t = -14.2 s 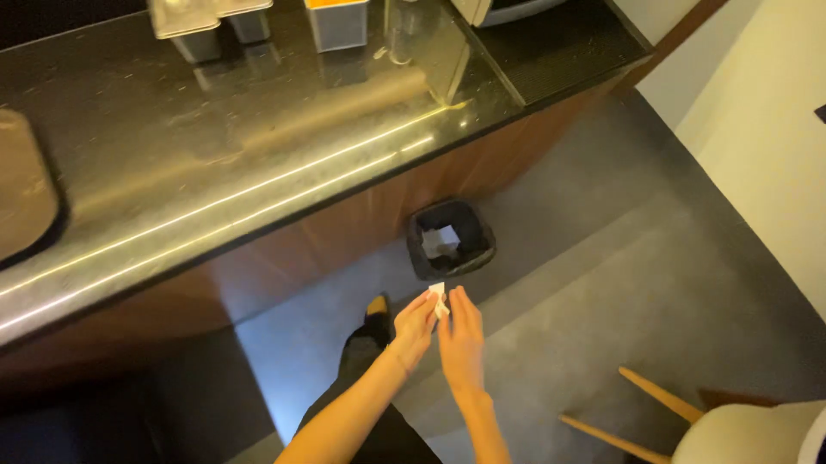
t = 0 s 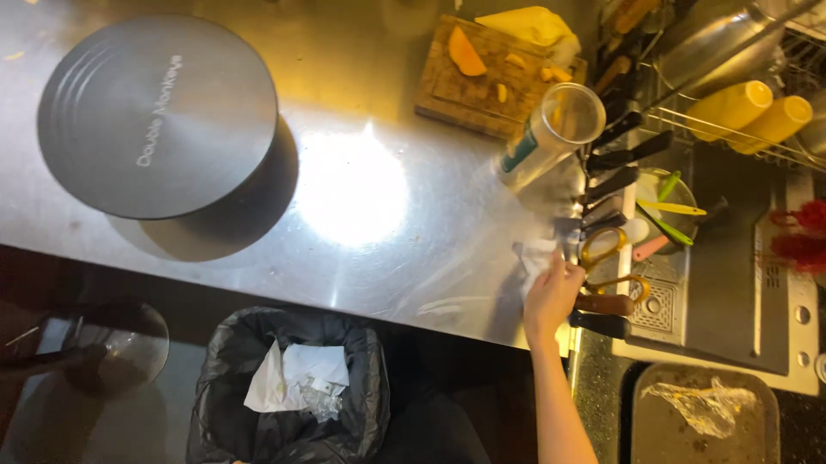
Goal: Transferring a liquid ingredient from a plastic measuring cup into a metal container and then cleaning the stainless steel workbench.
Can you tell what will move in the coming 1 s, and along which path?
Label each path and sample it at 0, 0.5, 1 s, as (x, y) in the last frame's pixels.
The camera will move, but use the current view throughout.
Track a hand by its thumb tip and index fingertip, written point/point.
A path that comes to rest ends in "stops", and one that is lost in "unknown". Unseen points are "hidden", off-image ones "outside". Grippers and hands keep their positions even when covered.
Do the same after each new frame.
crumpled white wiping tissue: (537, 262) (230, 395) (465, 283)
right hand: (543, 265)/(550, 249) (254, 367)/(254, 363) (450, 305)/(455, 294)

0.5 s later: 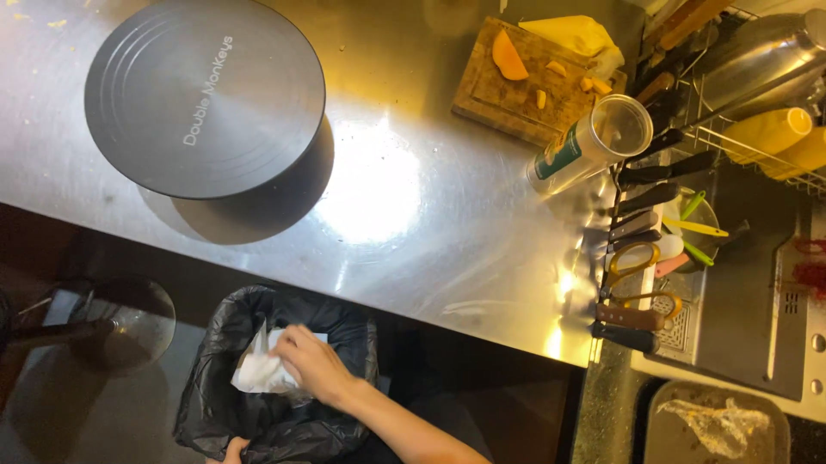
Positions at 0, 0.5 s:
crumpled white wiping tissue: (274, 358) (501, 279)
right hand: (298, 335)/(296, 332) (484, 298)/(489, 289)

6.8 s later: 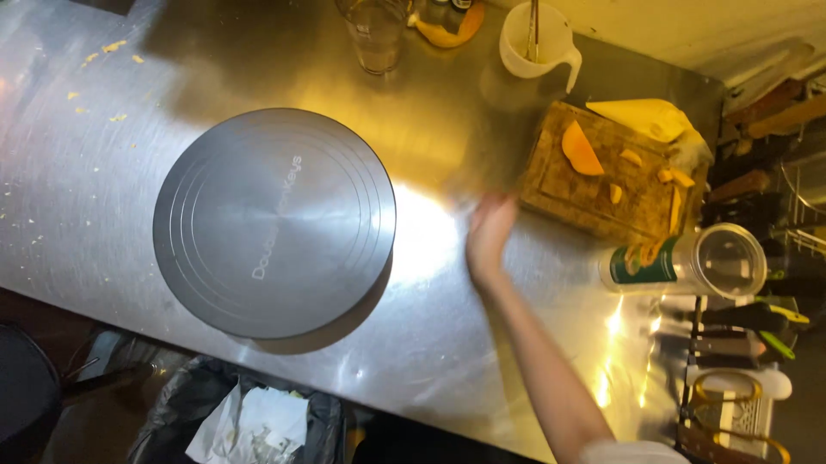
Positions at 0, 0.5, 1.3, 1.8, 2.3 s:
round grey cake turntable: (275, 223) (275, 223) (256, 244) (302, 216) (293, 216)
trash bin with black liner: hidden hidden (200, 449) (175, 429) (102, 430)
right hand: (485, 198)/(474, 208) (350, 329)/(347, 317) (258, 354)/(268, 330) (316, 321)/(321, 302) (172, 349)/(164, 337)

